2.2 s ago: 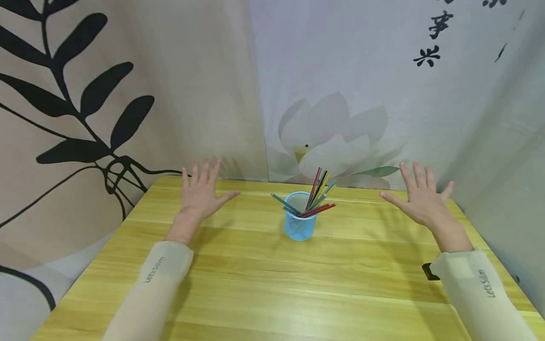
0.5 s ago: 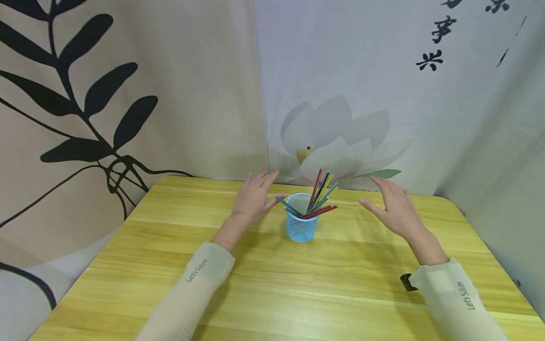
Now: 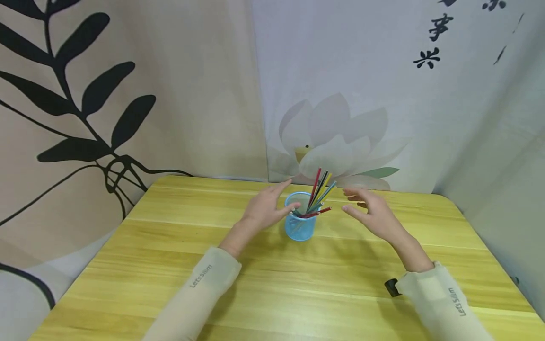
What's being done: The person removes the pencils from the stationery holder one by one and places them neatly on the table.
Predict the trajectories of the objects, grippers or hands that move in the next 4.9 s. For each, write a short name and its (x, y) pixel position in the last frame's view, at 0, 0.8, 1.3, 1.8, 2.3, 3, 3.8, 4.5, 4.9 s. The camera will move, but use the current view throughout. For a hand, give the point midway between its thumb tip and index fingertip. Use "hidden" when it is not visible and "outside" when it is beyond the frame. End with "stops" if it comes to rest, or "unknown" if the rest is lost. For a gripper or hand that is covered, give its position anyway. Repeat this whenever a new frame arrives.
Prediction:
red pencil with dark stripes: (316, 213) (318, 213) (318, 210) (325, 202) (342, 187) (367, 189) (360, 210) (356, 221) (355, 224)
left hand: (291, 192) (293, 200) (292, 201) (291, 201) (288, 200) (288, 209) stops
right hand: (337, 198) (317, 210) (317, 210) (330, 197) (353, 178) (377, 175) (363, 191) (355, 200) (351, 203)

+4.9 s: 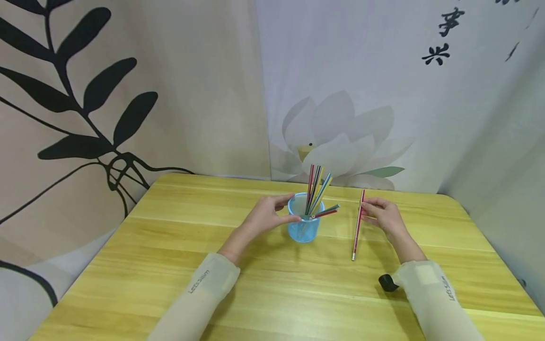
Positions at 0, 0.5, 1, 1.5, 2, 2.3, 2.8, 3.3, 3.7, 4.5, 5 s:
red pencil with dark stripes: (359, 224) (357, 228) (356, 231) (357, 232) (355, 233) stops
right hand: (356, 203) (353, 206) (350, 209) (351, 212) (349, 214) (349, 214) (348, 214) (348, 213) (350, 212) (348, 210) (343, 212)

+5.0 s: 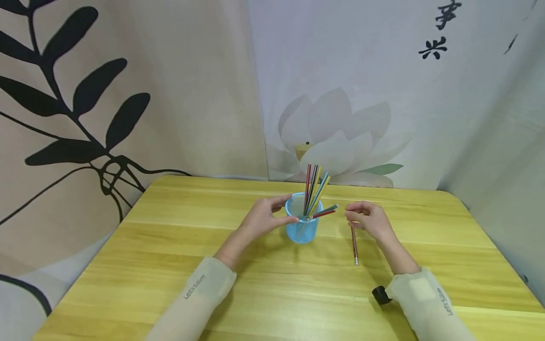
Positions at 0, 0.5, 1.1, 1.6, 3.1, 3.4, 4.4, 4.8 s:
teal pencil: (324, 210) (324, 210) (324, 210) (326, 211) (331, 199) (336, 194) (364, 180) (376, 181)
right hand: (341, 211) (336, 210) (332, 212) (326, 209) (334, 193) (340, 189) (376, 171) (390, 167)

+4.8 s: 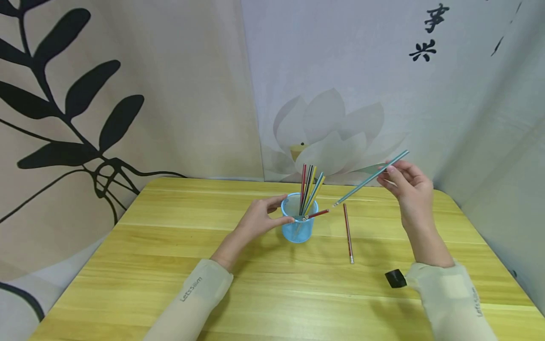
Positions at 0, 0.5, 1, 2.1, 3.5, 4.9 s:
teal pencil: (370, 180) (379, 184) (382, 189) (379, 211) (366, 226) (360, 232)
right hand: (383, 167) (390, 171) (390, 176) (380, 189) (361, 203) (353, 212)

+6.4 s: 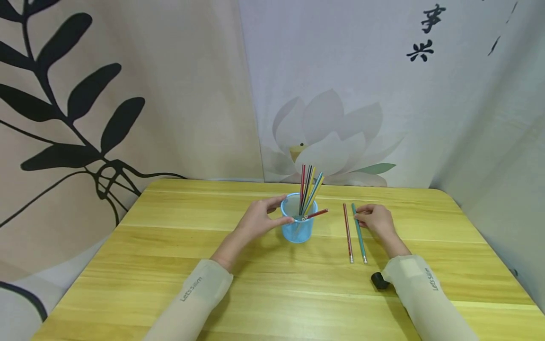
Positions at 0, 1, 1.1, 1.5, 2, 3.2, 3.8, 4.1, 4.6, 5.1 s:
right hand: (350, 214) (351, 211) (351, 211) (350, 209) (344, 207) (328, 207) (318, 211) (313, 212) (306, 215) (312, 209)

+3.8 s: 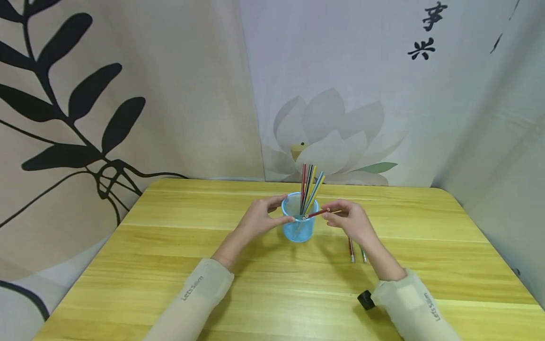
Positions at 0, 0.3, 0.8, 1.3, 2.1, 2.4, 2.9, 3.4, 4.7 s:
red pencil: (318, 213) (318, 213) (318, 213) (318, 208) (330, 198) (333, 195) (343, 188) (361, 185) (382, 200)
right hand: (319, 211) (313, 212) (307, 214) (313, 208) (330, 192) (335, 187) (349, 180) (368, 173) (377, 178)

